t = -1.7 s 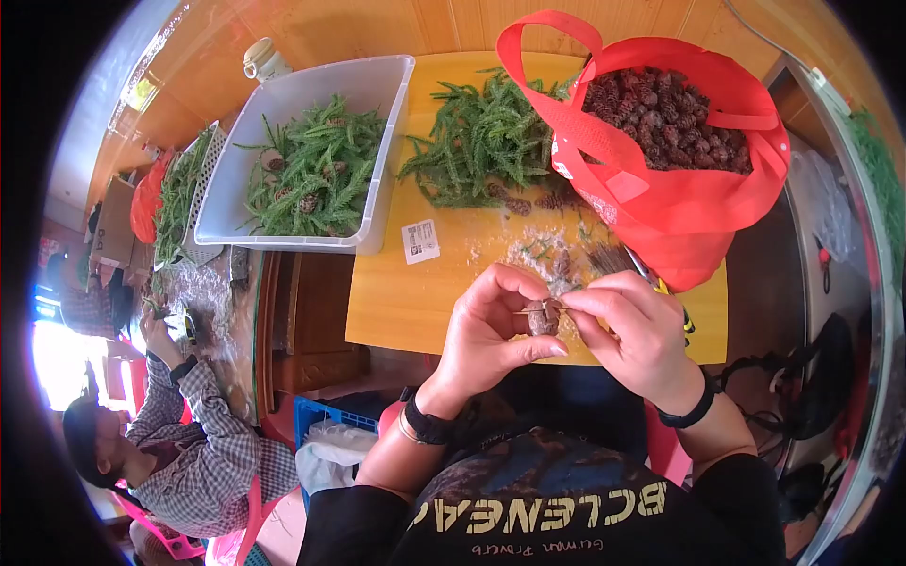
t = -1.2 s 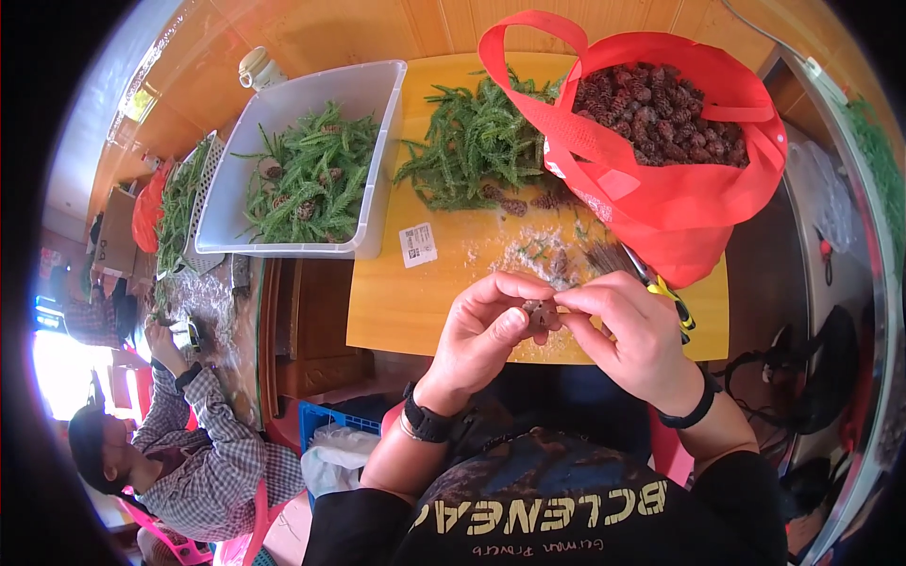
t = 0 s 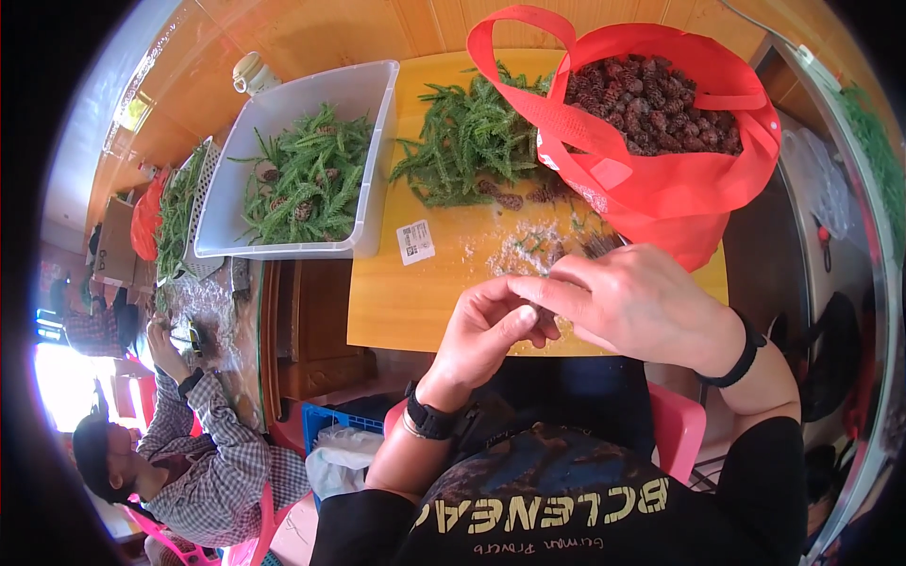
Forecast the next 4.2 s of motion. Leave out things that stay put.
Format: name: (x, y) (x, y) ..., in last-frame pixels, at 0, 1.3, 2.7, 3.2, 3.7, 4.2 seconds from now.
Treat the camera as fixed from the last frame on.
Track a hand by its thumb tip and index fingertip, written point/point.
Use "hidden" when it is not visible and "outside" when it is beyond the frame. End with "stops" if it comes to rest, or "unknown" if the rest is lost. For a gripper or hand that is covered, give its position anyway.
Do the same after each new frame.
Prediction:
small brown pine cone with wire: (541, 317) (557, 316) (557, 317) (558, 315) (565, 318) (568, 321)
left hand: (533, 309)/(546, 299) (547, 316)/(564, 307) (543, 313)/(556, 299) (547, 315)/(556, 294) (550, 319)/(556, 303) (553, 319)/(562, 306)
right hand: (572, 316)/(523, 284) (577, 312)/(562, 279) (582, 326)/(563, 271) (582, 304)/(565, 284) (576, 283)/(574, 285) (582, 281)/(579, 286)

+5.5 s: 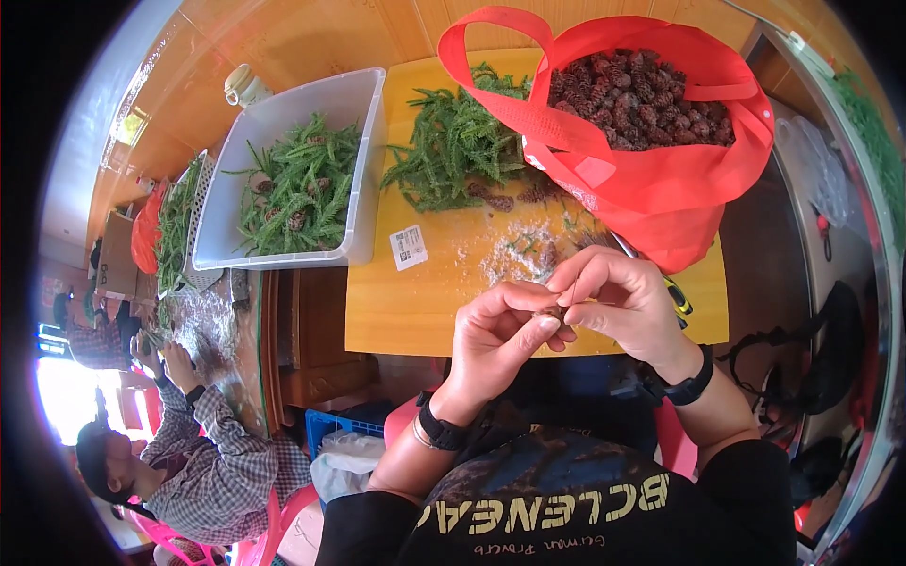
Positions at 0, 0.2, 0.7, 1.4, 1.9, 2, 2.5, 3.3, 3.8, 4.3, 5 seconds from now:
small brown pine cone with wire: (553, 316) (557, 312) (556, 300) (543, 296) (529, 293) (529, 289) (513, 291) (522, 292) (526, 280) (529, 274) (533, 275)
yellow and black needle-nose pliers: (665, 283) (665, 283) (665, 283) (650, 277) (686, 290) (690, 294) (622, 304) (606, 302) stops
left hand: (547, 323)/(552, 307) (551, 322)/(555, 302) (553, 313)/(552, 295) (517, 291)/(526, 281) (518, 295)/(524, 267) (517, 294)/(524, 265) (498, 297)/(502, 271) (510, 292)/(507, 273) (516, 285)/(519, 263) (516, 276)/(519, 263) (530, 289)/(519, 281)
right hand: (567, 321)/(573, 308) (570, 316)/(582, 308) (569, 311)/(580, 306) (654, 316)/(667, 286) (690, 321)/(695, 306) (691, 332)/(695, 309) (639, 338)/(648, 320) (627, 330)/(638, 312) (626, 326)/(640, 313) unknown

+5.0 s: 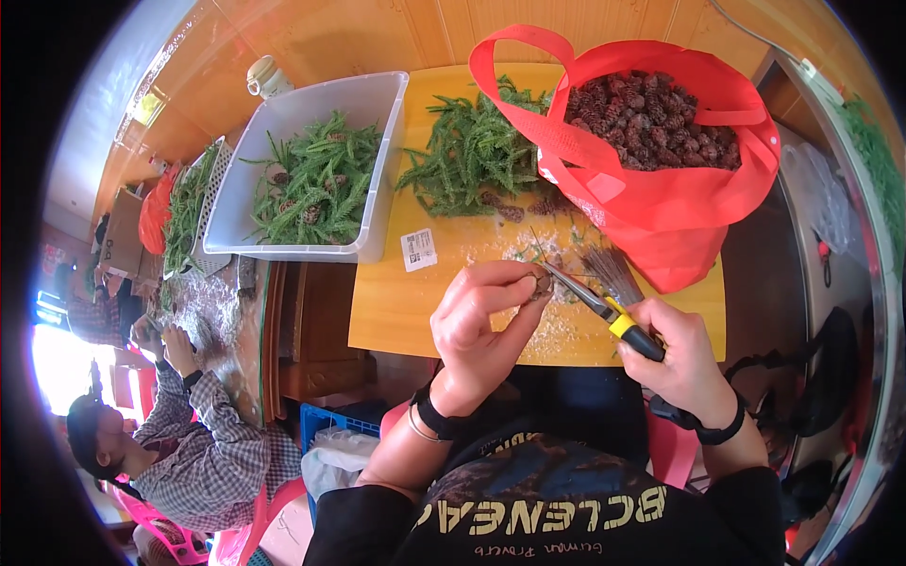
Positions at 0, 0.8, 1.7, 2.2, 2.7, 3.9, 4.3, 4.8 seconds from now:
small brown pine cone with wire: (539, 283) (558, 290) (597, 320) (580, 296) (553, 250) (588, 274) (591, 284) (585, 302)
yellow and black needle-nose pliers: (613, 314) (649, 298) (658, 288) stops
green artificial pine sprig: hidden hidden hidden (449, 156) (484, 261) (547, 264) (546, 282) (541, 301)
left hand: (536, 296)/(527, 287) (561, 310)/(546, 286) (528, 148)/(521, 136) (432, 179)/(417, 179) (453, 239)/(445, 232) (546, 301)/(528, 260) (542, 296)/(524, 282) (546, 294)/(539, 268)
right hand: (627, 350)/(638, 335) (645, 328)/(643, 293) (594, 335)/(584, 306) (573, 316)/(563, 289) (545, 252)/(527, 234) (588, 280)/(569, 251) (592, 294)/(569, 262) (581, 331)/(567, 285)

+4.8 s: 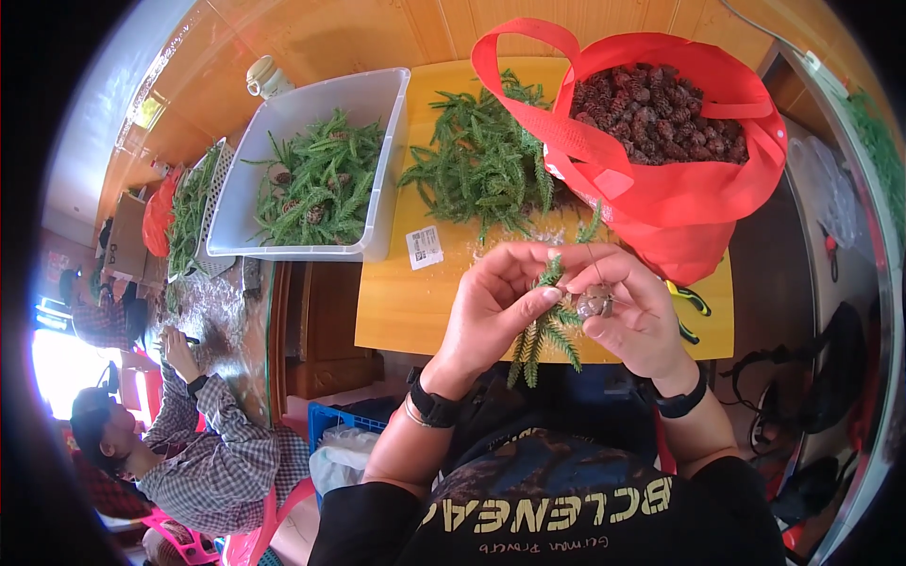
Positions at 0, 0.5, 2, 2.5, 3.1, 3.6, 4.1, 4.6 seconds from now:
small brown pine cone with wire: (595, 301) (587, 330) (580, 290) (587, 295) (593, 305) (580, 319) (577, 303) (566, 300)
green artificial pine sprig: (549, 300) (552, 299) (547, 275) (549, 281) (555, 280) (553, 282) (552, 289) (547, 299)
left hand: (554, 293)/(547, 266) (535, 280)/(542, 268) (534, 280)/(529, 264) (503, 268)/(528, 267) (535, 292)/(527, 277) (528, 281)/(521, 269) (539, 294)/(528, 284) (541, 298)/(532, 293)
right hand: (590, 331)/(576, 284) (570, 357)/(578, 314) (572, 309)/(578, 276) (575, 316)/(585, 280) (585, 321)/(592, 287) (577, 333)/(577, 298) (568, 320)/(588, 286) (569, 314)/(577, 255)

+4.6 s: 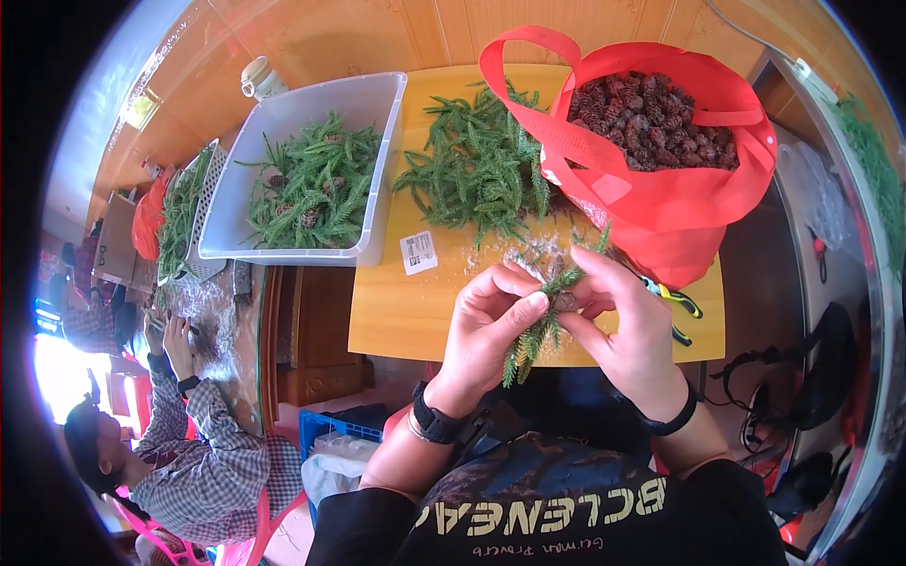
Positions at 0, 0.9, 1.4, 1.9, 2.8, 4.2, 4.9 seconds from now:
small brown pine cone with wire: (565, 303) (554, 301) (551, 305) (551, 311) hidden (566, 341) (567, 328)
green artificial pine sprig: (546, 301) (538, 313) (535, 314) (535, 321) (547, 322) (552, 339) (560, 323)
left hand: (540, 301)/(532, 296) (535, 299)/(527, 295) (533, 304)/(526, 296) (535, 311)/(529, 303) (541, 328)/(534, 325) (550, 333)/(544, 332) (552, 326)/(549, 323)
right hand: (567, 317)/(577, 258) (554, 320)/(550, 259) (553, 318)/(544, 260) (549, 326)/(544, 262) (575, 320)/(561, 264) (566, 329)/(574, 319) (582, 318)/(586, 306)

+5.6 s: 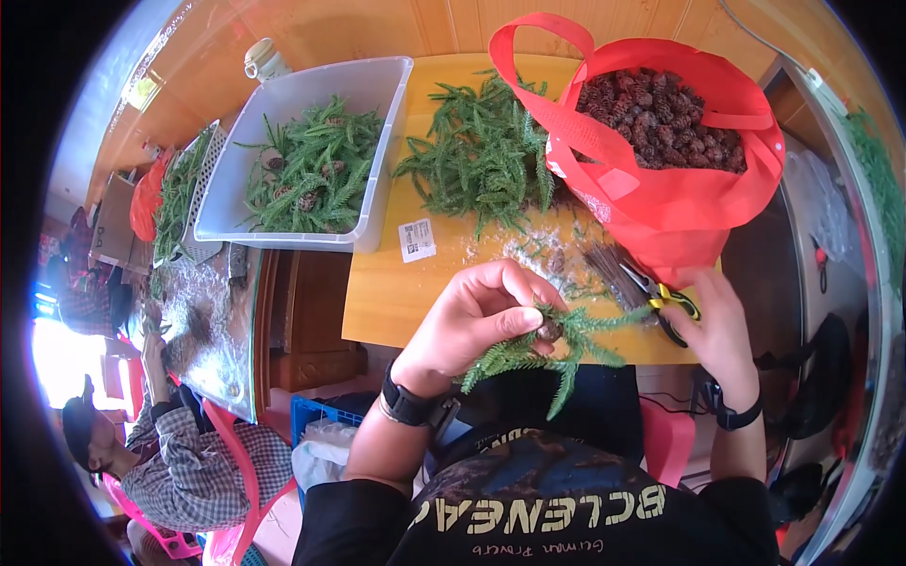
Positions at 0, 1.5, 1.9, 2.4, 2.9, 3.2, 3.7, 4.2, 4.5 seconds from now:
small brown pine cone with wire: (549, 328) (555, 386) (552, 396) (548, 405) (565, 339) (566, 320) (550, 309) (534, 300) (525, 294)
yellow and black needle-nose pliers: (660, 294) (641, 337) (642, 348) (643, 355) (648, 313) (653, 302) (643, 267) (618, 283) (642, 282)
green artificial pine sprig: (558, 337) (560, 400) (561, 405) (557, 417) (568, 350) (571, 328) (548, 282) (522, 227) (541, 291)
left hand: (537, 315)/(531, 310) (552, 359)/(546, 354) (554, 372)/(547, 366) (552, 378)/(547, 373) (562, 330)/(553, 325) (555, 304)/(543, 303) (542, 262)/(531, 259) (512, 235)/(507, 236) (515, 274)/(507, 273)
right hand: (672, 322)/(684, 290) (663, 359)/(678, 341) (668, 357)/(680, 343) (671, 358)/(687, 347) (673, 342)/(695, 335) (679, 338)/(701, 330) (668, 311)/(693, 307) (636, 332)/(659, 332) (653, 314)/(673, 306)

